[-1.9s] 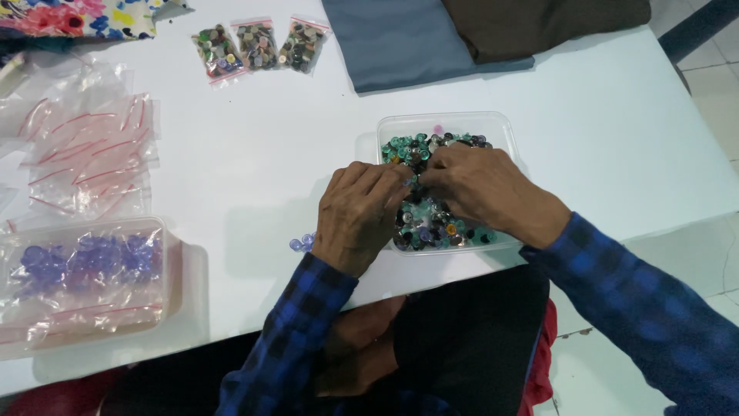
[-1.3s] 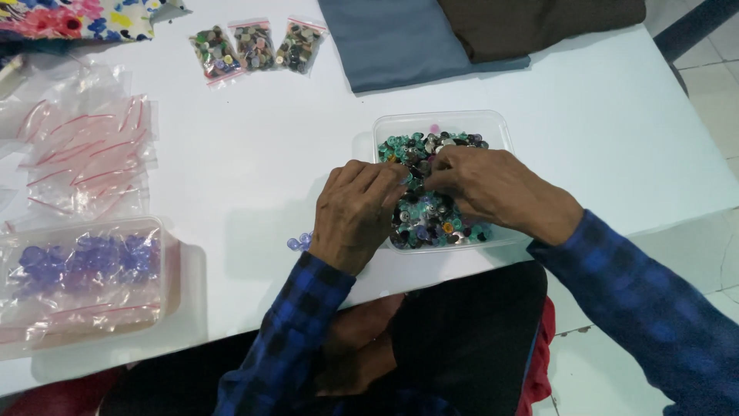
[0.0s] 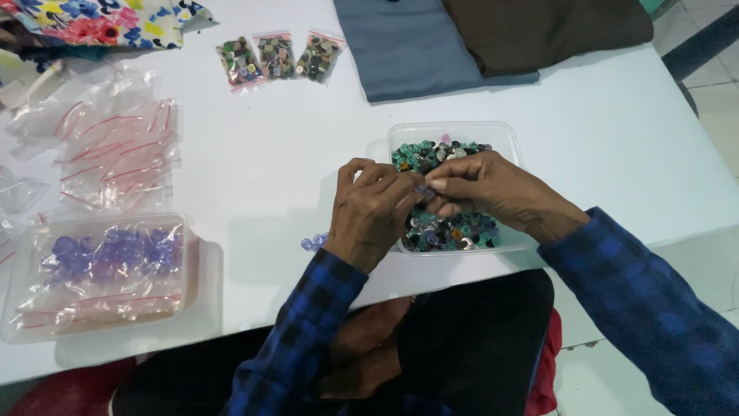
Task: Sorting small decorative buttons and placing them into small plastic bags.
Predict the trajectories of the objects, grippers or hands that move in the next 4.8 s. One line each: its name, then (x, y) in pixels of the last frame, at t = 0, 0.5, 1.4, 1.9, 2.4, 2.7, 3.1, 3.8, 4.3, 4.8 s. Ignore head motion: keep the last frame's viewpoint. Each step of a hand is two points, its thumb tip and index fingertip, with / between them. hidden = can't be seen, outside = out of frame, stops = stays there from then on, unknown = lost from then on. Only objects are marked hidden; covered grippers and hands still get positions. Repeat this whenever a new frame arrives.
purple translucent buttons: (314, 242) (314, 242) (305, 255) (307, 254) (316, 252) stops
left hand: (421, 192)/(420, 185) (418, 185)/(422, 183) (293, 271)/(287, 268) (305, 274)/(286, 248) (315, 278)/(298, 250) (313, 275)/(299, 248) (303, 282)/(288, 250) (300, 280)/(287, 256) (300, 280)/(285, 247) (300, 281)/(288, 244)
right hand: (432, 190)/(421, 193) (429, 188)/(417, 179) (314, 275)/(305, 270) (305, 274)/(310, 240) (317, 282)/(312, 244) (317, 281)/(312, 246) (319, 278)/(316, 242) (326, 270)/(318, 235) (310, 277)/(305, 232) (306, 281)/(298, 228)

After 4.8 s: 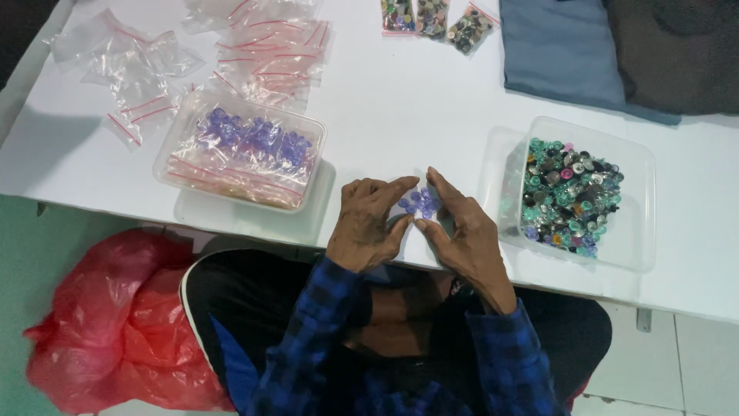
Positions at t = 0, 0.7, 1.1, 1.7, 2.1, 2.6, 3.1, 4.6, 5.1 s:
small clear zip bag: hidden hidden hidden (306, 51) (304, 47) (374, 52) (473, 121) (486, 164) (465, 184)
left hand: (413, 220)/(420, 181) (396, 200)/(402, 168) (369, 158)/(359, 122) (364, 167)/(362, 148) (361, 151)/(356, 135) (405, 142)/(360, 110) (440, 124)/(433, 116) (462, 136)/(484, 156) (445, 196)/(461, 182)
right hand: (420, 221)/(435, 170) (423, 213)/(442, 175) (339, 109)/(338, 99) (327, 58)/(320, 48) (328, 50)/(325, 51) (401, 42)/(403, 46) (513, 104)/(503, 96) (532, 153)/(498, 152) (498, 203)/(476, 199)

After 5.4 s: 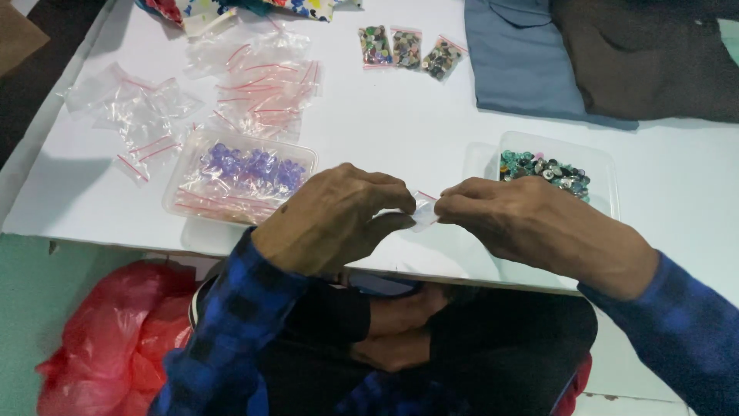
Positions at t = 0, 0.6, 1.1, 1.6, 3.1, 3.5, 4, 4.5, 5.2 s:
purple translucent buttons: (409, 216) (409, 216) (409, 216) (409, 216) (409, 216) (409, 216) (366, 204) stops
small clear zip bag: (423, 210) (368, 211) (366, 200) (372, 186) (371, 194) stops
left hand: (416, 218)/(412, 219) (362, 213)/(361, 207) (358, 199)/(356, 189) (366, 189)/(361, 178) (365, 193)/(359, 185) (356, 190)/(348, 181) (361, 193)/(353, 184) (361, 193)/(352, 182) (358, 187)/(354, 179)
right hand: (457, 223)/(436, 211) (429, 215)/(408, 202) (419, 205)/(410, 208) (390, 175)/(381, 154) (393, 179)/(381, 165) (411, 194)/(402, 181) (413, 200)/(408, 193) (401, 180)/(393, 172) (400, 176)/(393, 165)

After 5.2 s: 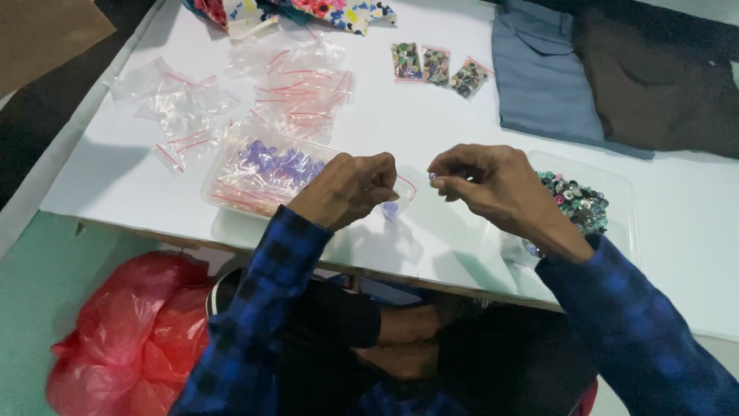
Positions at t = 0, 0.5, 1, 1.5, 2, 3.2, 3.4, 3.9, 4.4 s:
purple translucent buttons: (390, 209) (394, 209) (412, 200) (407, 212) (403, 205) (432, 164) (425, 169) (409, 198) (317, 180)
small clear zip bag: (398, 198) (401, 194) (420, 182) (411, 198) (404, 189) (413, 167) (412, 170) (397, 198) (318, 197)
left hand: (391, 193)/(387, 185) (394, 193)/(389, 186) (429, 170)/(419, 163) (420, 167)/(415, 167) (405, 156)/(402, 160) (390, 167)/(387, 162) (393, 169)/(393, 167) (380, 217)/(362, 207) (311, 206)/(304, 200)
right hand: (438, 184)/(430, 174) (404, 208)/(428, 144) (431, 182)/(439, 149) (424, 174)/(424, 169) (421, 171)/(420, 158) (434, 176)/(449, 152) (436, 176)/(448, 156) (423, 188)/(430, 170) (330, 163)/(320, 141)

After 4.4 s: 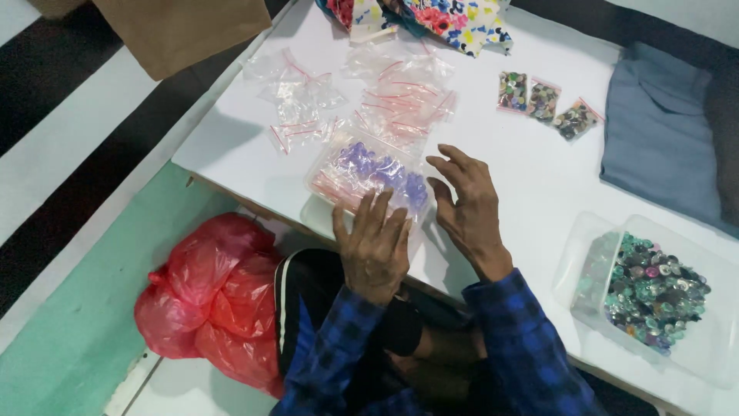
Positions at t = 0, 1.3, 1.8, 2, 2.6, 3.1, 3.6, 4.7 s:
left hand: (412, 217)/(404, 210) (424, 228)/(416, 209) (581, 288)/(597, 277) (640, 283)/(668, 277) (633, 266)/(632, 275) (645, 265)/(663, 269) (628, 263)/(625, 270) (625, 270)/(623, 280)
right hand: (434, 178)/(431, 156) (428, 199)/(429, 171) (621, 280)/(615, 266) (653, 290)/(640, 269) (693, 299)/(679, 283) (667, 316)/(663, 297) (675, 318)/(671, 308) (691, 311)/(689, 291)

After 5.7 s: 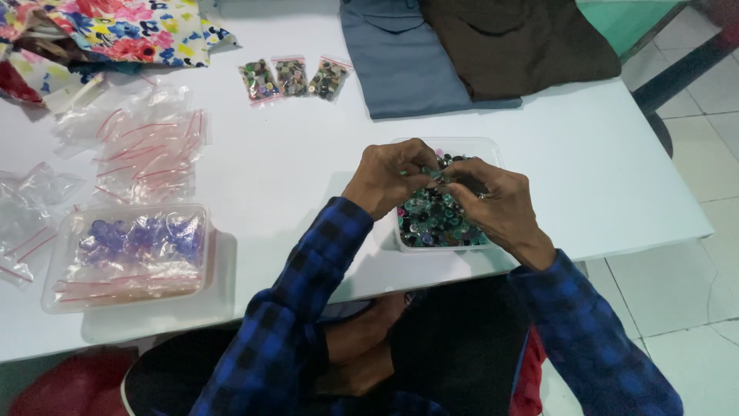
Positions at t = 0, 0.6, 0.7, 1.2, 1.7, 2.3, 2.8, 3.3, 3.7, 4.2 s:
teal translucent buttons: (434, 174) (311, 184) (293, 200) (298, 225) stops
teal and amber buttons: (443, 181) (344, 205) (311, 222) (307, 226) (312, 224) (316, 238) hidden hidden hidden hidden
left hand: (438, 184)/(439, 168) (323, 189)/(315, 178) (301, 203)/(293, 195) (304, 230)/(297, 220) (307, 234)/(296, 218) (294, 215)/(279, 210) (401, 186)/(403, 181) (401, 175)/(408, 170) (395, 167)/(405, 163) (404, 168)/(414, 163)
right hand: (446, 185)/(444, 167) (338, 207)/(335, 196) (306, 225)/(306, 215) (306, 231)/(306, 214) (312, 229)/(311, 211) (322, 247)/(314, 240) (420, 183)/(410, 178) (454, 192)/(438, 190) (435, 195)/(421, 184) (433, 171)/(426, 163)

